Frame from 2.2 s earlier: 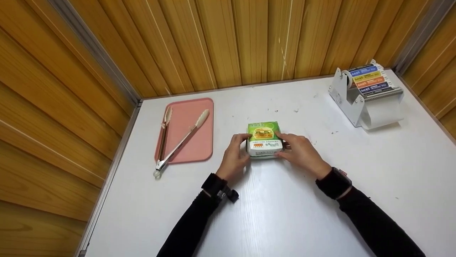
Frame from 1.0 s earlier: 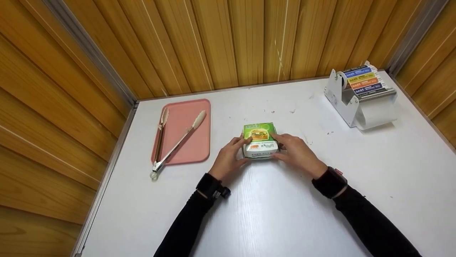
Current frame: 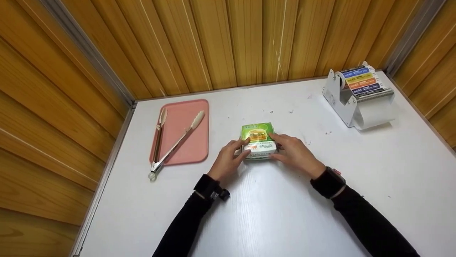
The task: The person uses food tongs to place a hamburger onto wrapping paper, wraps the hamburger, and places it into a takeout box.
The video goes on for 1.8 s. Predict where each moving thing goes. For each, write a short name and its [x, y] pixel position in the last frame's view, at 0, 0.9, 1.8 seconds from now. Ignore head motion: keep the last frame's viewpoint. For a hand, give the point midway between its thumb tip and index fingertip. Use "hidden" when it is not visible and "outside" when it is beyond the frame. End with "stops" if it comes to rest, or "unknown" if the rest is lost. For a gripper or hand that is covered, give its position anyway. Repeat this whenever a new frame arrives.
green and white burger takeout box: [258, 141] [256, 128] [256, 127]
left hand: [255, 147] [252, 132] [251, 132]
right hand: [273, 147] [270, 133] [270, 132]

